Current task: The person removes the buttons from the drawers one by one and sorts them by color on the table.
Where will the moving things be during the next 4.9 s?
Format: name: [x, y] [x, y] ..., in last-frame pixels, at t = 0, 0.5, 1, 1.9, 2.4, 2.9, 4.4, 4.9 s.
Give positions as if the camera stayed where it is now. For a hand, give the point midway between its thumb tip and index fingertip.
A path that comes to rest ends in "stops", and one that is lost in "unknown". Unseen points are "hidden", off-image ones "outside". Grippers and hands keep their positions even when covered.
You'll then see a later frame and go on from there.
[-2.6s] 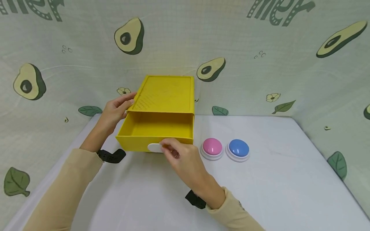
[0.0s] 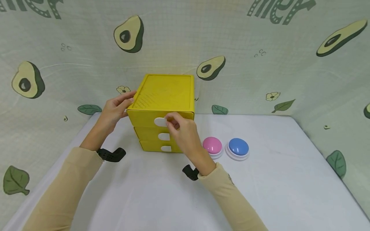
yellow drawer with white handle: [162, 135] [162, 135] [162, 135] [162, 135] [163, 134] [163, 134] [163, 142] [162, 145]
right hand: [166, 121] [166, 121] [167, 122] [170, 138] [168, 137] [168, 137] [166, 151] [166, 156]

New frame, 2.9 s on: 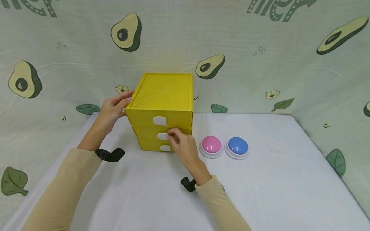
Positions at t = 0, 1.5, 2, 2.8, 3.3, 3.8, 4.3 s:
yellow drawer with white handle: [161, 135] [161, 142] [160, 145] [158, 151] [158, 152] stops
right hand: [167, 137] [165, 150] [164, 156] [164, 164] [163, 166] [163, 167] [163, 170]

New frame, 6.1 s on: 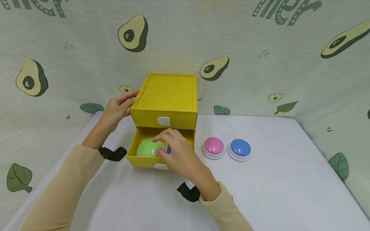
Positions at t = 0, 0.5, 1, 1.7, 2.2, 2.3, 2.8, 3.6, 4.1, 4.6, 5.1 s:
green button with white base: [150, 148] [150, 148] [148, 148] [149, 149] [149, 148] [149, 148] [150, 147] [151, 142] [160, 139] [187, 139] [221, 138]
right hand: [153, 149] [149, 147] [147, 149] [146, 153] [146, 152] [146, 152] [145, 150] [145, 142] [156, 140] [185, 142] [223, 139]

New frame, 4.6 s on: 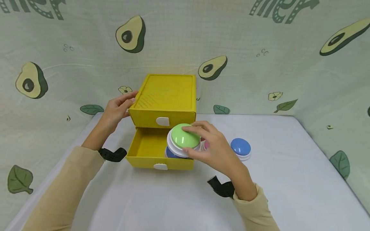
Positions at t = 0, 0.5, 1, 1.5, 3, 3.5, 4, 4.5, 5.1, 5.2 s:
green button with white base: [184, 139] [218, 137] [243, 138] [255, 138] [266, 151] stops
right hand: [184, 142] [222, 139] [247, 139] [260, 139] [270, 151] [270, 151] [270, 151] [269, 146] [257, 143] [252, 142]

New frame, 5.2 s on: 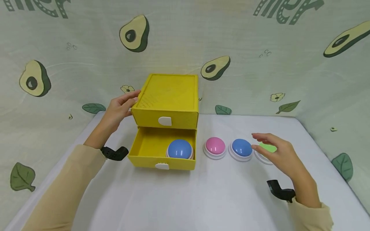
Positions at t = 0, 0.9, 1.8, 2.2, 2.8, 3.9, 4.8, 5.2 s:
blue button with white base: [180, 150] [180, 150] [179, 150] [179, 149] [176, 147] [180, 142] [214, 153] [225, 157]
right hand: [255, 143] [193, 148] [178, 154] [177, 154] [172, 149] [179, 143] [213, 157] [225, 161]

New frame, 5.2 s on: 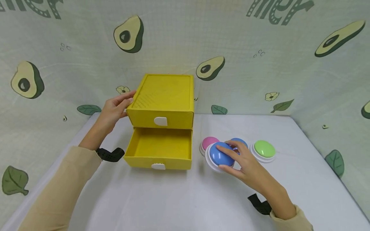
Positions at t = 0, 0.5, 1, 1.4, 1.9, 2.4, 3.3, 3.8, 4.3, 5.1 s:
blue button with white base: [220, 157] [232, 164] [237, 168] [239, 169] [241, 170] stops
right hand: [221, 160] [232, 168] [237, 172] [239, 173] [241, 174] [242, 175] [241, 176] [241, 174] [240, 173] [201, 173]

